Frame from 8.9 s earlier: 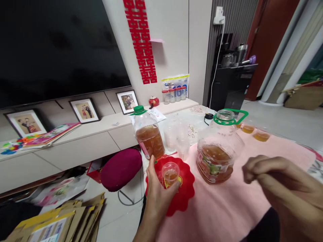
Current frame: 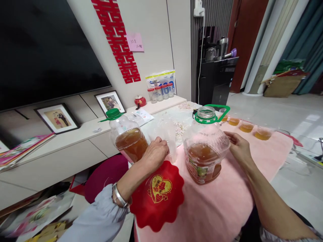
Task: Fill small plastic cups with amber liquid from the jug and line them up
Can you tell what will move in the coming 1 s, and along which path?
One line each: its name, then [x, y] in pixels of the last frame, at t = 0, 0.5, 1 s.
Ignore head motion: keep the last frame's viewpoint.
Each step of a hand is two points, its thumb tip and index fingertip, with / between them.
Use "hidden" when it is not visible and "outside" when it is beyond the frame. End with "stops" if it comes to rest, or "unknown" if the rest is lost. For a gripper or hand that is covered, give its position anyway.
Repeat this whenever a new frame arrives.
small clear plastic cup: hidden [164, 146] [157, 154]
left hand: [166, 152]/[165, 157] [164, 148]/[164, 149] [154, 156]/[154, 163]

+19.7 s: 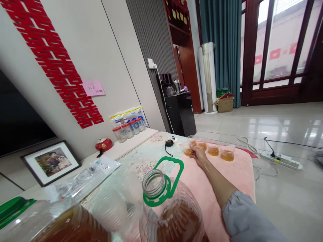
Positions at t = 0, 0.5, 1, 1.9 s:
right hand: [191, 143]/[190, 144] [195, 152]/[194, 154] [204, 176]/[202, 176] [204, 177]/[202, 178]

